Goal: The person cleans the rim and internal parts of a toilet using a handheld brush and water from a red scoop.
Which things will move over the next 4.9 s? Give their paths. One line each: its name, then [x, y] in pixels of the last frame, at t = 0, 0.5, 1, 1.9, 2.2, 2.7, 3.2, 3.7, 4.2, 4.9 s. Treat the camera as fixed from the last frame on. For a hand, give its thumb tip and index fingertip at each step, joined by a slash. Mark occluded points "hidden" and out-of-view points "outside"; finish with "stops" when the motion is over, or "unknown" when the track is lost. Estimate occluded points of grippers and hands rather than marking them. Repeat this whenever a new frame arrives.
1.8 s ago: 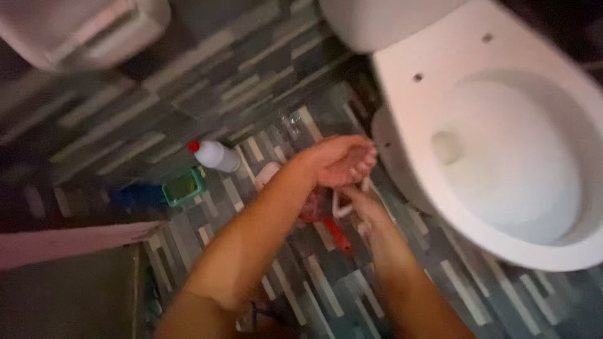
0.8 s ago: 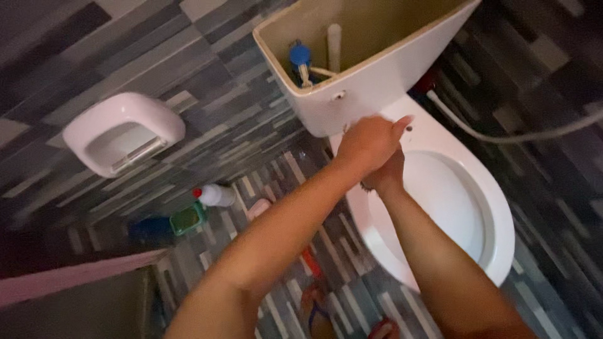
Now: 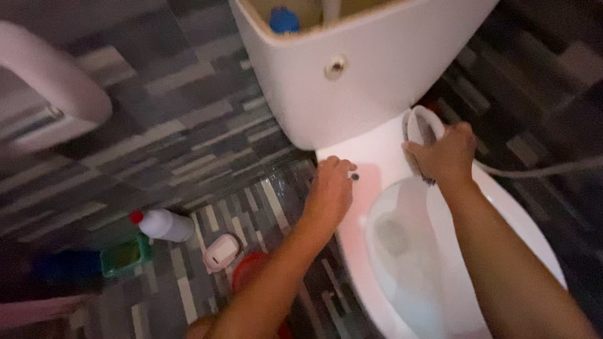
white scrub brush: [423, 139] [411, 153] [375, 175] [366, 174] [409, 151] [398, 139] [359, 153] [330, 162] [346, 159] [363, 151]
left hand: [351, 179]/[353, 163] [335, 188]/[337, 175] [338, 211]/[322, 175] [337, 215]/[325, 176] [336, 216]/[324, 178] [337, 215]/[327, 182] [338, 216]/[328, 189] stops
right hand: [398, 148]/[427, 138] [388, 165]/[422, 144] [369, 180]/[396, 160] [364, 184]/[397, 158] [382, 166]/[408, 156] [401, 159]/[392, 134] [362, 167]/[359, 143] [344, 169]/[324, 161] [360, 176]/[339, 154] [362, 161]/[348, 146]

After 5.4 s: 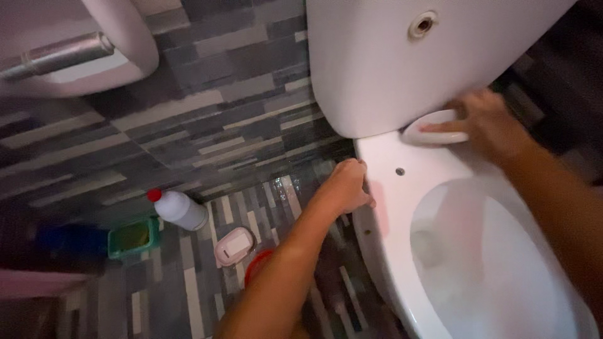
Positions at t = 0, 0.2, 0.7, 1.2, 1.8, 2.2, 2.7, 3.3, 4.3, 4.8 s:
white scrub brush: [440, 129] [400, 143] [464, 136] [453, 129] [428, 145] [467, 125] [437, 148] [401, 158] [414, 153] [415, 155]
left hand: [374, 205]/[362, 184] [373, 204]/[362, 182] [375, 204]/[362, 175] [375, 205]/[364, 171] [377, 206]/[365, 176] [377, 205]/[364, 167] [372, 158]/[363, 175] [354, 133]/[362, 164] [400, 115]/[410, 54] [402, 108]/[421, 40]
right hand: [446, 144]/[422, 130] [408, 148]/[388, 145] [457, 125]/[467, 133] [450, 121]/[457, 126] [428, 135]/[444, 138] [455, 115]/[478, 118] [415, 164]/[450, 151] [396, 175]/[430, 155] [395, 177]/[415, 157] [396, 176]/[417, 157]

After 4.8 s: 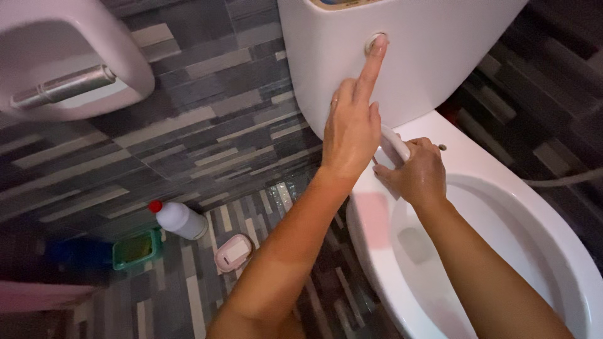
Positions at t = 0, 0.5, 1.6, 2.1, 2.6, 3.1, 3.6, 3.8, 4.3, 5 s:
white scrub brush: [393, 151] [406, 148] [447, 139] [380, 163] [364, 170] [357, 170] [406, 156] [405, 162] [405, 160] [437, 134]
left hand: [371, 108]/[378, 46] [362, 172]/[355, 146] [348, 189]/[355, 172] [323, 170]/[325, 146] [316, 170]/[323, 144] [319, 169]/[328, 146] [343, 180]/[338, 156] [349, 182]/[338, 153] [349, 184]/[343, 154] [346, 184]/[337, 152]
right hand: [376, 172]/[395, 153] [394, 166]/[422, 151] [421, 153]/[447, 148] [369, 188]/[398, 162] [358, 197]/[381, 165] [351, 193]/[376, 163] [393, 164]/[426, 157] [391, 173]/[417, 163] [393, 168]/[413, 155] [407, 152]/[434, 148]

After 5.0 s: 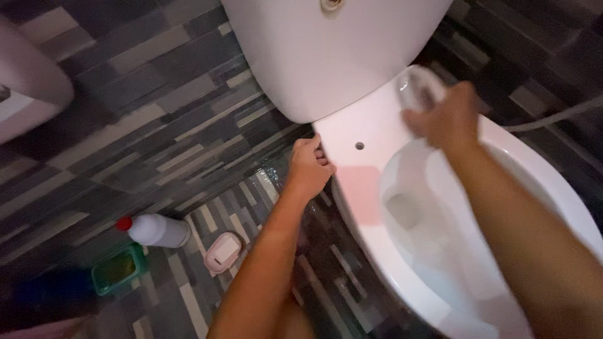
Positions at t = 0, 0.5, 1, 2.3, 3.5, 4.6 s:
white scrub brush: [422, 97] [417, 98] [406, 109] [390, 100] [444, 88] [536, 135]
left hand: [333, 166]/[318, 133] [334, 168]/[323, 133] [336, 169]/[322, 134] [342, 168]/[331, 141] [341, 170]/[332, 160] [341, 163]/[326, 131]
right hand: [392, 122]/[420, 113] [391, 119]/[425, 106] [387, 126]/[421, 110] [386, 120]/[383, 98] [422, 103]/[453, 87] [500, 147]/[525, 149]

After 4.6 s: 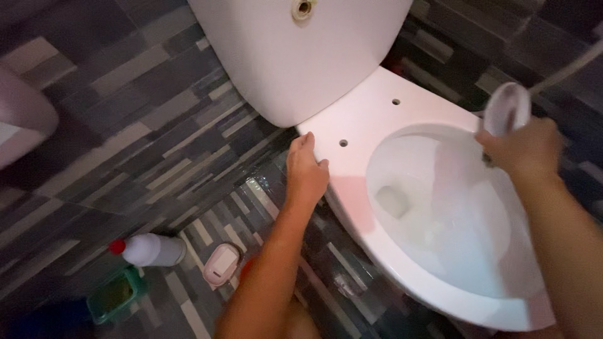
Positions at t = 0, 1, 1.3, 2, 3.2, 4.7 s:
white scrub brush: [506, 119] [339, 202] [386, 268] [350, 322] [275, 309] [420, 175]
red water scoop: [247, 270] [247, 270] [247, 270] [247, 270] [262, 315] [301, 104]
left hand: [325, 162]/[307, 133] [323, 232]/[319, 222] [331, 266]/[325, 250] [282, 296]/[289, 279] outside/[273, 334] [290, 190]/[287, 169]
right hand: [474, 133]/[498, 133] [352, 232]/[343, 185] [376, 293]/[383, 239] outside/[362, 296] [259, 323]/[288, 308] [395, 163]/[415, 189]

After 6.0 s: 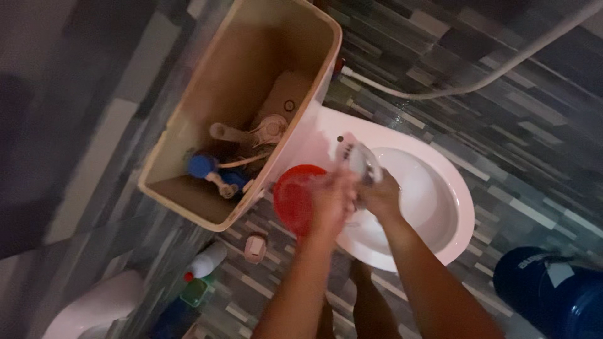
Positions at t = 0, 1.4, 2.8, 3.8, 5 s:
white scrub brush: [358, 162] [374, 133] [348, 117] [348, 138] [457, 167]
left hand: [343, 173]/[349, 179] [359, 198]/[328, 160] [350, 204]/[305, 164] [369, 162]/[377, 175] [460, 198]/[464, 194]
right hand: [358, 179]/[365, 171] [360, 150]/[367, 124] [342, 138]/[337, 110] [345, 148]/[358, 119] [463, 168]/[469, 170]

